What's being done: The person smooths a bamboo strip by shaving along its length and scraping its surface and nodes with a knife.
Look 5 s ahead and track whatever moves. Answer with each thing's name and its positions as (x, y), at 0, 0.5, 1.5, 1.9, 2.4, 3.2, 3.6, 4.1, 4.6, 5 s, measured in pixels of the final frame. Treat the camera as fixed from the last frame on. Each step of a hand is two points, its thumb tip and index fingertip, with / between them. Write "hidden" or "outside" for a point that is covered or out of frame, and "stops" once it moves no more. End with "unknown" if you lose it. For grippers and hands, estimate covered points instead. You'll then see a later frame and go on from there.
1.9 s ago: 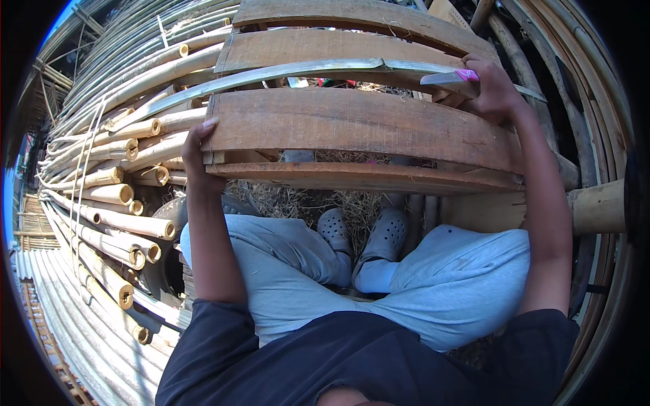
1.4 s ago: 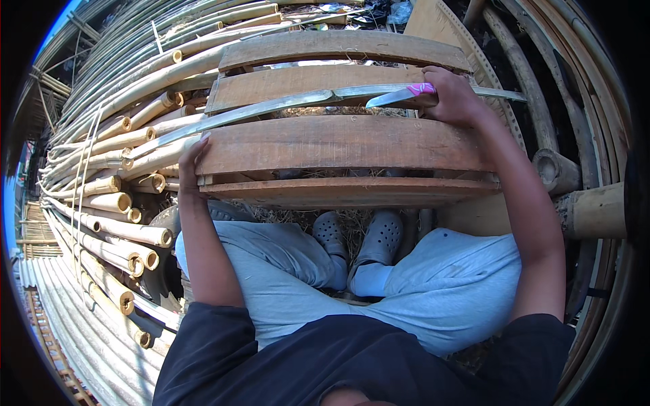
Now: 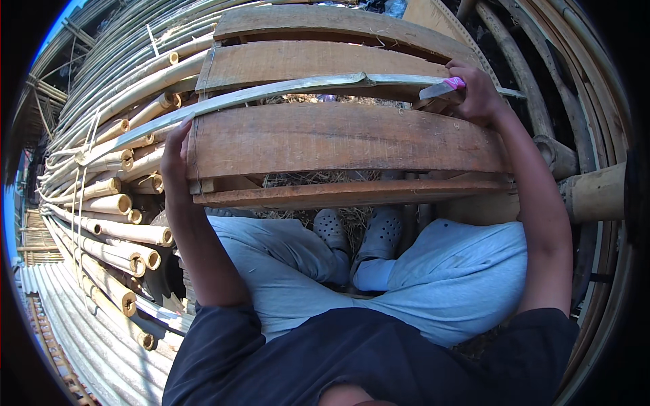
long thin bamboo strip: (320, 82) (320, 94) (333, 93) (351, 100) (355, 92) (349, 111) (337, 110) (337, 141) (323, 130) (326, 135)
pink-handled knife: (447, 86) (400, 88) (402, 95) (417, 107) (393, 95) (388, 114) (371, 115) (372, 138) (401, 96) (421, 113)
left hand: (183, 120)/(201, 110) (198, 130)/(209, 129) (231, 123)/(228, 125) (307, 145)/(292, 118) (338, 168)/(341, 144) (326, 183)/(332, 176) (329, 174)/(334, 168) (278, 159)/(282, 135) (292, 141)/(300, 126) (313, 146)/(309, 131)
right hand: (444, 101)/(448, 81) (406, 98)/(416, 80) (414, 98)/(433, 93) (425, 113)/(448, 116) (417, 95)/(433, 95) (412, 113)/(428, 111) (398, 122)/(404, 112) (402, 133)/(402, 121) (424, 113)/(418, 100) (433, 122)/(437, 124)

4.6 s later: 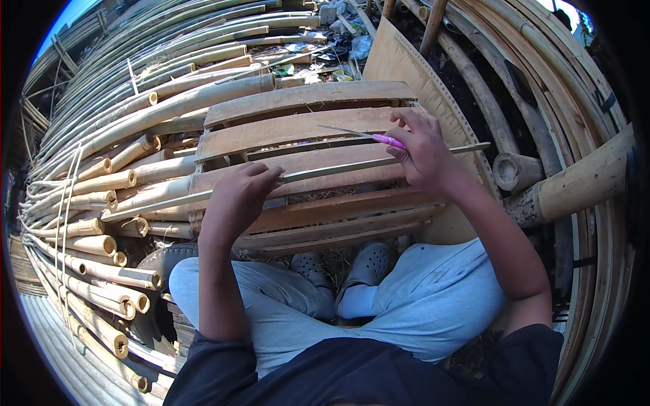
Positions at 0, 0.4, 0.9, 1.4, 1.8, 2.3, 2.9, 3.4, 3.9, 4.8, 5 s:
long thin bamboo strip: (303, 175) (305, 179) (320, 179) (318, 164) (325, 180) (321, 172) (323, 167) (319, 168) (329, 165) (334, 162) (335, 162)
pink-handled knife: (372, 137) (391, 150) (394, 160) (397, 150) (397, 168) (428, 150) (412, 147) (426, 151) (412, 148) (420, 128) (431, 126)
left hand: (275, 186)/(282, 171) (294, 189)/(289, 176) (296, 197)/(289, 180) (305, 172)/(296, 168) (289, 193)/(289, 180) (283, 180)/(281, 170) (287, 175)/(283, 166) (288, 176)/(284, 166) (297, 172)/(294, 162) (305, 179)/(305, 166) (284, 184)/(285, 170)
right hand: (393, 150)/(387, 139) (402, 157)/(406, 158) (406, 165)/(407, 163) (407, 160)/(410, 160) (411, 163)/(414, 180) (434, 151)/(435, 170) (414, 148)/(415, 168) (429, 152)/(429, 172) (418, 149)/(418, 167) (404, 131)/(406, 147) (414, 129)/(415, 143)

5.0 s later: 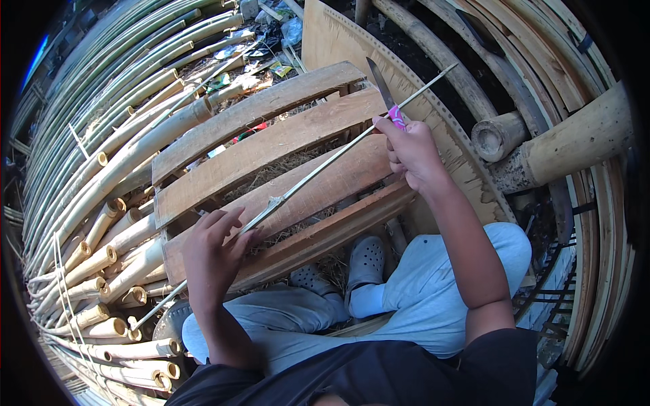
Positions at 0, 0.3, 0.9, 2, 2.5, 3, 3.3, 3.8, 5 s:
pink-handled knife: (392, 110) (401, 109) (350, 143) (328, 164) (343, 151) (332, 157) (315, 175) (313, 174) (328, 166)
left hand: (251, 230)/(246, 214) (259, 219)/(250, 216) (259, 215)/(247, 215) (262, 211)/(249, 210) stops
right hand: (374, 119)/(379, 133) (402, 112)/(405, 127) (364, 135)/(373, 153) (341, 157)/(351, 175) (337, 162)/(350, 178) (333, 162)/(346, 181) (327, 169)/(337, 185) (320, 173)/(327, 183) (313, 179)/(333, 197)

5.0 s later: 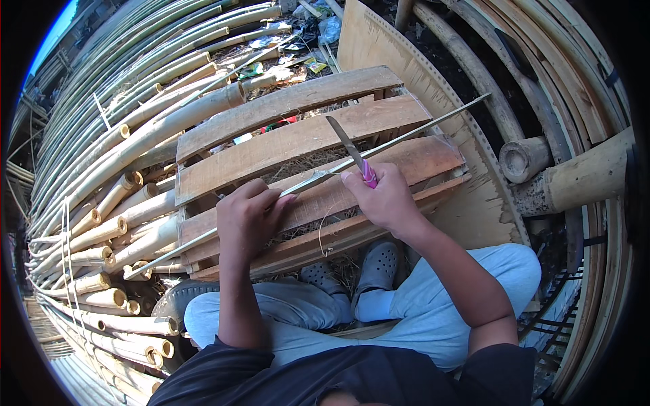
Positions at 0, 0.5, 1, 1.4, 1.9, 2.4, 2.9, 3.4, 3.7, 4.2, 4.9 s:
long thin bamboo strip: (317, 178) (315, 175) (319, 174) (301, 187) (311, 187) stops
pink-handled knife: (363, 165) (397, 140) (452, 102) (402, 144) (434, 137) (444, 124) (416, 129) (413, 132) (422, 131) (390, 141) (435, 128)
left hand: (291, 199)/(278, 198) (291, 193)/(277, 193) (290, 199)/(276, 197) (249, 225)/(241, 216) (288, 202)/(285, 188) (290, 198)/(285, 191) (292, 196)/(286, 188) (295, 199)/(292, 190) stops
right hand: (346, 176)/(363, 197) (374, 159)/(402, 188) (429, 102)/(414, 97) (414, 144)/(404, 129) (437, 139)/(441, 151) (443, 124)/(448, 143) (427, 123)/(432, 145) (419, 131)/(424, 149) (420, 132)/(427, 152) (400, 136)/(410, 157) (426, 131)/(431, 150)

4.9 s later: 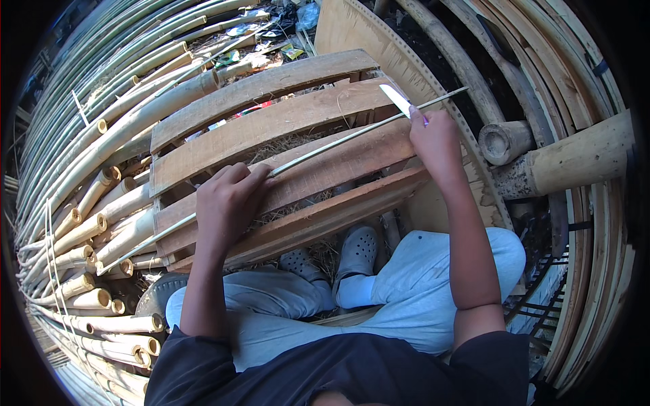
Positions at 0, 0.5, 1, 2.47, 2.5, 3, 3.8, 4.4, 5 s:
pink-handled knife: (408, 110) (355, 129) (377, 118) (413, 105) (425, 104) (398, 110) (420, 107) (363, 131) (425, 107)
right hand: (399, 112)/(404, 132) (364, 127)/(373, 143) (391, 113)/(398, 129) (416, 101)/(422, 124) (420, 101)/(427, 124) (411, 106)/(416, 126) (422, 104)/(424, 122) (367, 131)/(375, 148) (421, 102)/(424, 125)

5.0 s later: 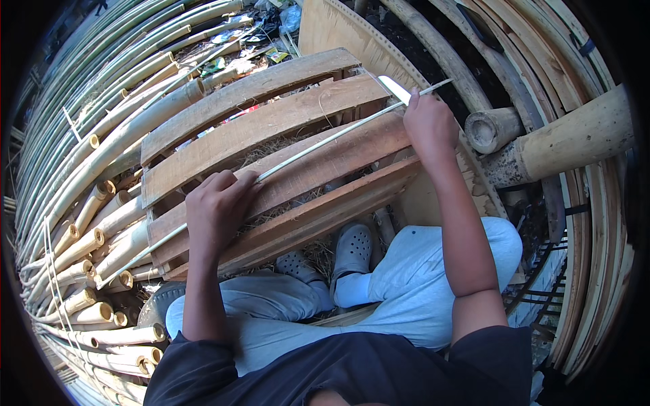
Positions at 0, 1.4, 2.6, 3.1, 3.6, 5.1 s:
long thin bamboo strip: (274, 170) (262, 176) (262, 178) (262, 177) (262, 178) (257, 182)
pink-handled knife: (408, 99) (415, 101) (368, 123) (361, 133) (344, 133) (301, 159)
right hand: (404, 95)/(409, 118) (416, 97)/(421, 112) (382, 117)/(388, 134) (369, 123)/(373, 145) (356, 132)/(364, 148) (309, 159)/(317, 175)

